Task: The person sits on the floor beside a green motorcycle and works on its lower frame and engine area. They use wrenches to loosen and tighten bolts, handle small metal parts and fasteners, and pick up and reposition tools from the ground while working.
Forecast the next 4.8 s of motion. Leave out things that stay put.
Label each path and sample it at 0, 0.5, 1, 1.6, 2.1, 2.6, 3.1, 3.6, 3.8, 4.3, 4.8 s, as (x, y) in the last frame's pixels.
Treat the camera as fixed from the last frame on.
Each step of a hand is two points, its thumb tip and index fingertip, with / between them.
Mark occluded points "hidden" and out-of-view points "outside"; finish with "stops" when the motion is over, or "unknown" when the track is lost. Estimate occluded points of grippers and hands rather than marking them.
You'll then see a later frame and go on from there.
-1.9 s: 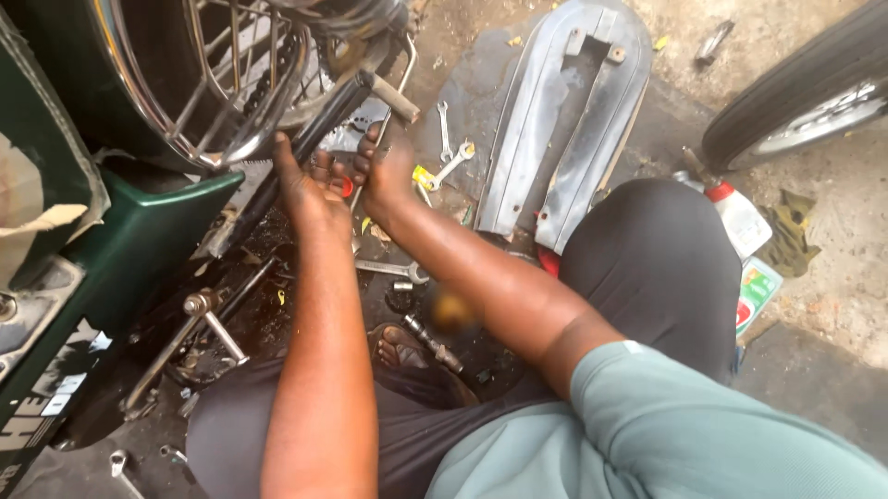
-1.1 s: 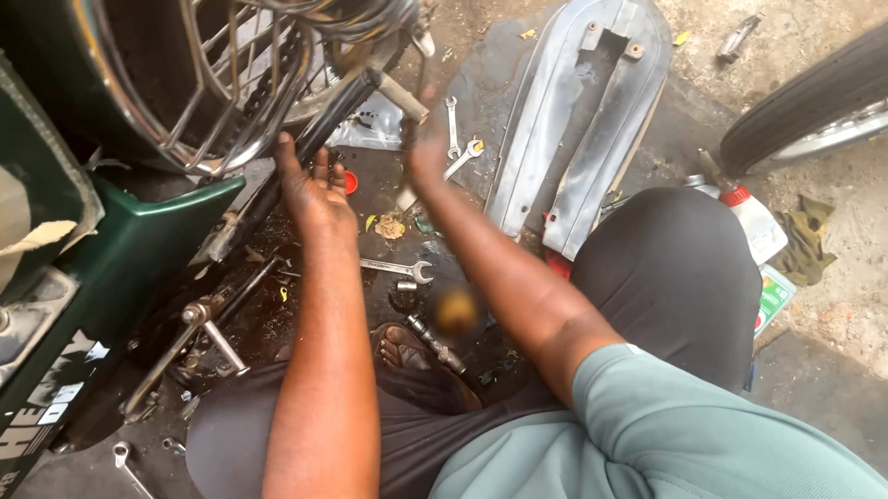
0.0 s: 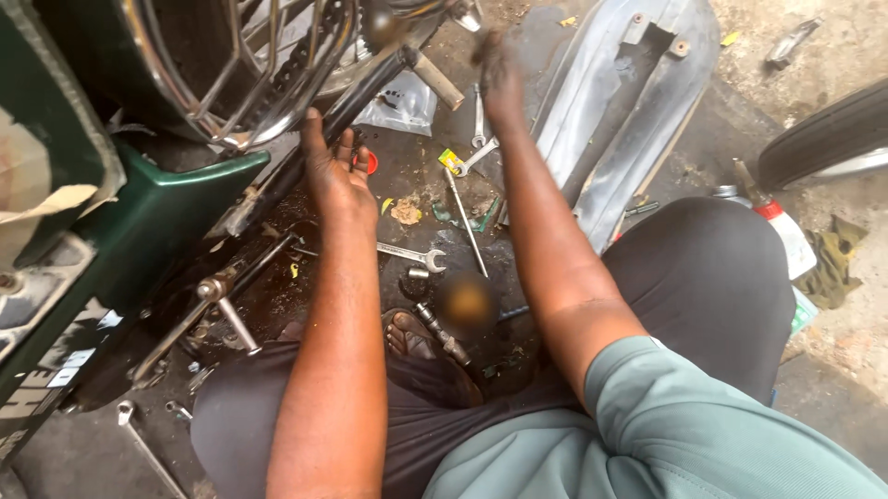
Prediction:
long steel ring spanner: (487, 72) (417, 120) (487, 85) (461, 98) (463, 104) (458, 107) (452, 101) (483, 145) (473, 172) (421, 173) (421, 173)
left hand: (312, 112)/(311, 121) (311, 127)/(313, 124) (310, 117)/(312, 120) (314, 118)/(316, 123) (313, 121)/(312, 127) (320, 122)/(328, 127) (315, 123)/(319, 135) (314, 122)/(319, 127) (318, 117)/(322, 128) (312, 116)/(326, 120) (319, 118)/(328, 121)
right hand: (491, 43)/(471, 55) (433, 104)/(414, 123) (500, 58)/(475, 89) (482, 64)/(453, 76) (450, 109)/(454, 91) (453, 103)/(450, 100) (450, 101)/(432, 101) (475, 135)/(453, 147) (441, 150)/(460, 159) (339, 105)/(330, 105) (415, 33)/(401, 34)

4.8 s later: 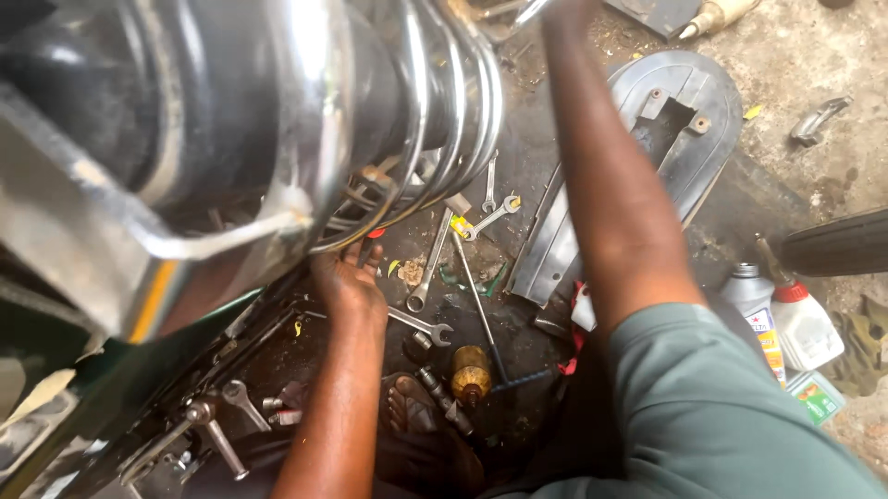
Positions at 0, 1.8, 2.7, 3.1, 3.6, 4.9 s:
grey metal U-shaped chain cover: (638, 177) (638, 177) (569, 135) (609, 93) (636, 54) hidden
left hand: (323, 224)/(334, 216) (307, 212)/(315, 205) (449, 270)/(435, 256) (467, 348)/(439, 300) (440, 436)/(420, 365) (363, 282)/(339, 251)
right hand: (428, 114)/(412, 115) (581, 5)/(620, 2) (550, 174)/(543, 162) (616, 211)/(597, 181) (710, 98)/(660, 78) unknown

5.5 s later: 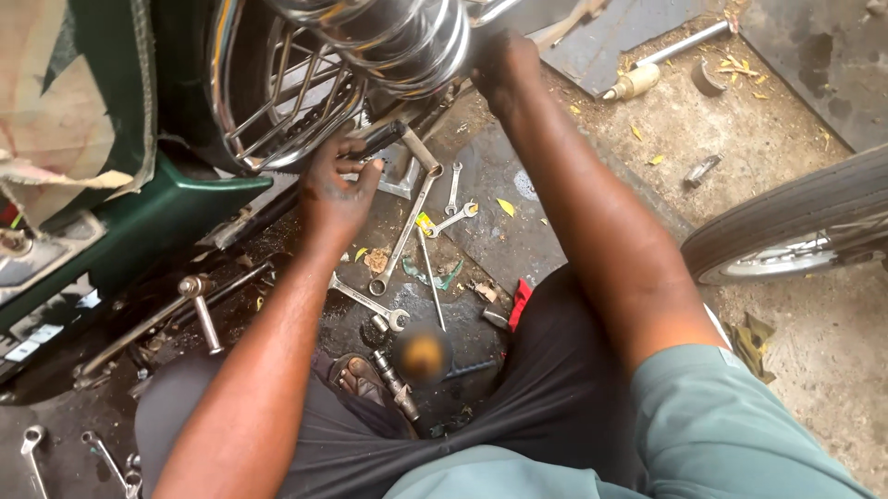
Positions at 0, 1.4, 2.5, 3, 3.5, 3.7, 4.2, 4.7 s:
grey metal U-shaped chain cover: (493, 42) (463, 82) (450, 90) (435, 94) (439, 86) (441, 89) (426, 93) (406, 99)
left hand: (379, 165)/(357, 133) (356, 127)/(361, 140) (334, 157)/(343, 177) (285, 170)/(296, 176) (281, 176)/(291, 187) (278, 180)/(284, 184) (235, 210)/(229, 198) (212, 228)/(215, 225)
right hand: (477, 49)/(476, 59) (465, 80)/(510, 74) (537, 5)/(517, 11) (517, 48)/(501, 41) outside outside (527, 11)/outside (492, 16)/outside

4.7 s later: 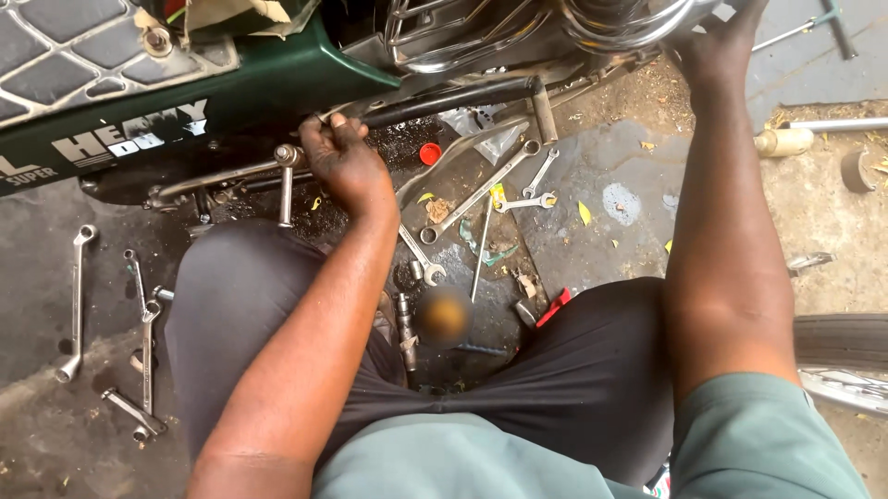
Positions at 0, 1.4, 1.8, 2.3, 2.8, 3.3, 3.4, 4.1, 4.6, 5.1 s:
grey metal U-shaped chain cover: (541, 80) (500, 93) (502, 92) (494, 90) (488, 81) (517, 75) (525, 79) (504, 81) (495, 94) (490, 101)
left hand: (335, 114)/(336, 113) (371, 147)/(362, 152) (374, 149)/(366, 156) (373, 150)/(360, 156) (375, 149)/(361, 153) (379, 149)/(366, 158) (378, 148)/(370, 159) (379, 146)/(374, 154) (352, 101)/(318, 93) (345, 109)/(321, 100)

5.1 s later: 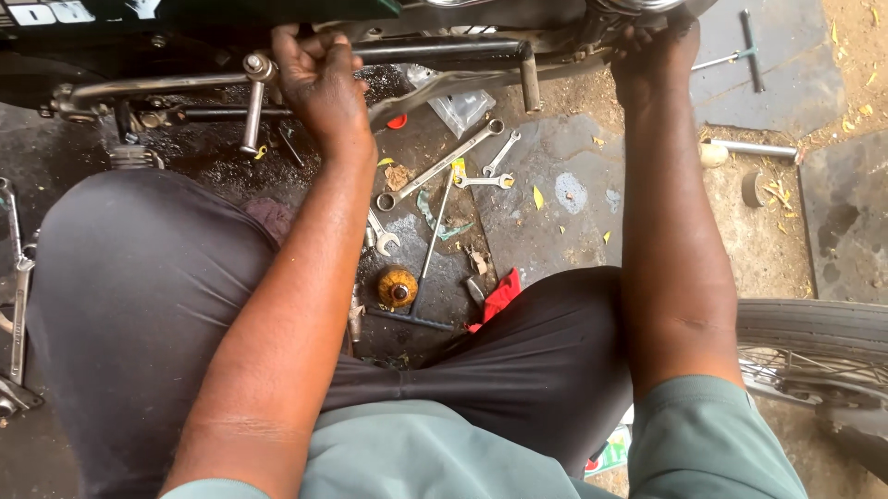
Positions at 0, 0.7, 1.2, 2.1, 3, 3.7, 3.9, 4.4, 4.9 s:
grey metal U-shaped chain cover: (499, 69) (488, 59) (485, 55) (500, 53) (488, 47) (480, 52) (441, 59) stops
left hand: (349, 44)/(322, 27) (349, 75)/(295, 47) (355, 81)/(326, 89) (346, 95)/(341, 103) (328, 91)/(307, 87) (320, 112)/(269, 94) (313, 127)/(258, 122) (554, 214)/(554, 196) (443, 256)/(429, 217)
right hand: (671, 2)/(649, 3) outside/(643, 10) outside (647, 39)/outside (648, 40)/outside (657, 50)/outside (601, 99)/(634, 70) (478, 238)/(483, 193) (448, 241)/(456, 192)

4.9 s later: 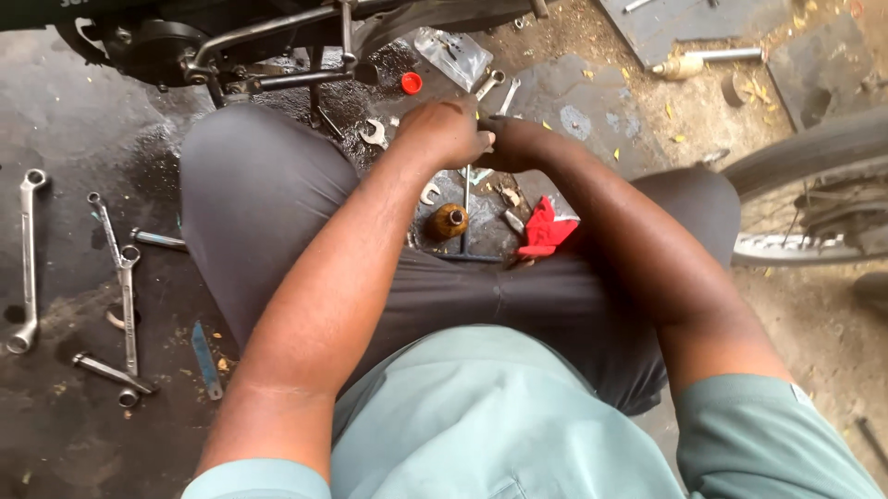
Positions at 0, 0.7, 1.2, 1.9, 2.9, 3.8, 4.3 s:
grey metal U-shaped chain cover: (444, 14) (444, 14) (378, 38) (386, 53) (385, 46) (421, 44) (427, 34)
left hand: (486, 143)/(466, 121) (428, 152)/(406, 116) (352, 66)/(349, 67) (334, 45)/(344, 53) (351, 78)/(342, 73) (343, 83)/(349, 84) (342, 78)/(337, 77)
right hand: (476, 165)/(474, 124) (459, 142)/(458, 95) (396, 59)/(397, 24) (382, 63)/(393, 46) (372, 55)/(380, 45) unknown

